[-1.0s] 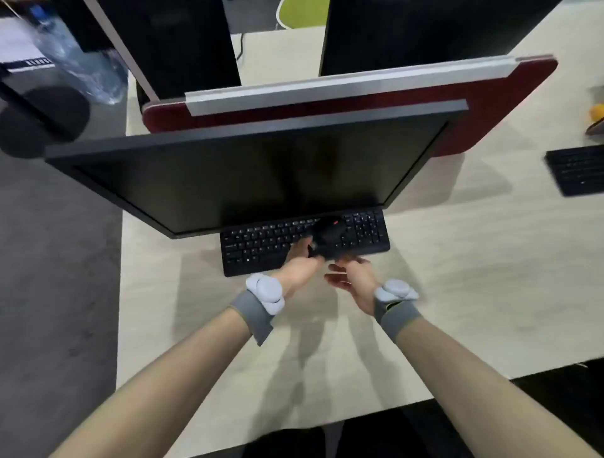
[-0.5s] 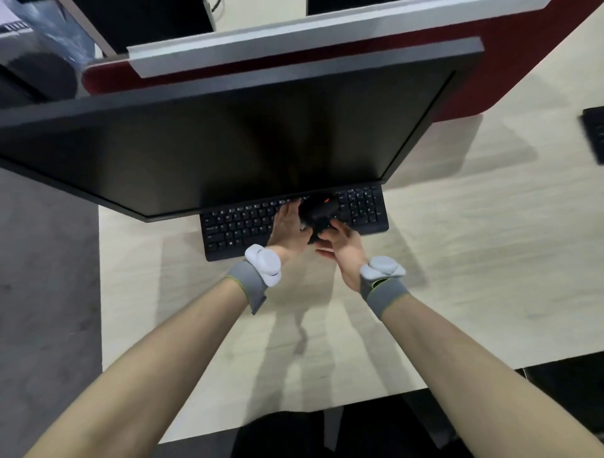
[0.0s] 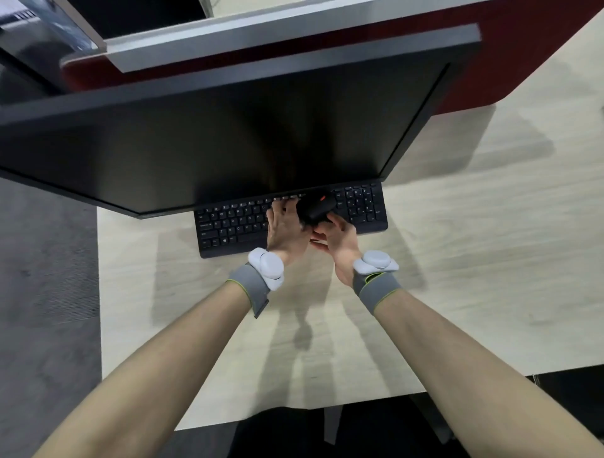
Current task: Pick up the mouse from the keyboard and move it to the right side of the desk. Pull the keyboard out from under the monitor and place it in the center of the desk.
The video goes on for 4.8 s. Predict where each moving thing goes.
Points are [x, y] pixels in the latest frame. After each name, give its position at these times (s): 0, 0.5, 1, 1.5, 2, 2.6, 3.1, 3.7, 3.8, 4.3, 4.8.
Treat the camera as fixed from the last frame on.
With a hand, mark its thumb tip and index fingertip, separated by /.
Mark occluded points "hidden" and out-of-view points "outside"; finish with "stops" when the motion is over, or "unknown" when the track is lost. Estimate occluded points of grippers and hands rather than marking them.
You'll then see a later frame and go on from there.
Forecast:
black wired mouse: [316, 207] [342, 208] [398, 224] [462, 249] [482, 270] [488, 279] [483, 278] [482, 277] [484, 278] [479, 273] [479, 273]
left hand: [306, 226]/[297, 201] [334, 236]/[325, 209] [395, 250]/[380, 227] [474, 276]/[457, 256] [483, 300]/[470, 282] [473, 300]/[465, 273] [473, 302]/[466, 269] [472, 299]/[467, 272] [475, 300]/[467, 273] [396, 303]/[410, 292] [285, 305]/[289, 292]
right hand: [319, 232]/[321, 218] [346, 232]/[348, 215] [402, 247]/[402, 228] [469, 268]/[461, 248] [497, 283]/[484, 264] [512, 295]/[502, 290] [506, 291]/[498, 288] [512, 290]/[501, 288] [512, 291]/[503, 288] [514, 323]/[507, 326] [426, 327]/[420, 336]

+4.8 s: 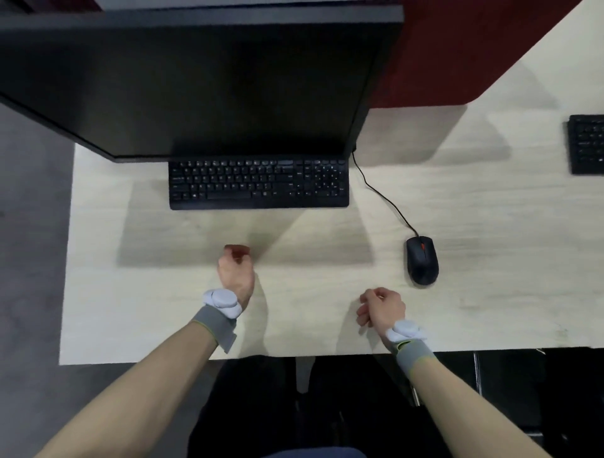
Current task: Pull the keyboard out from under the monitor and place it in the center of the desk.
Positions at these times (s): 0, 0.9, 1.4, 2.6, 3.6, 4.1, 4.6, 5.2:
black keyboard: [259, 182] [259, 182] [260, 182] [251, 196] [233, 255] [233, 258] [233, 257] [238, 241]
left hand: [243, 260]/[248, 251] [184, 245]/[166, 236] [191, 198]/[164, 191] [184, 196]/[163, 186] [169, 257]/[143, 247] [162, 260]/[144, 253] [135, 281]/[144, 281] [146, 268]/[147, 263]
right hand: [368, 297]/[362, 305] [330, 261]/[332, 253] [340, 209]/[351, 201] [339, 203]/[337, 190] [317, 260]/[320, 243] [319, 263]/[326, 256] [315, 287]/[324, 279] [316, 275]/[327, 263]

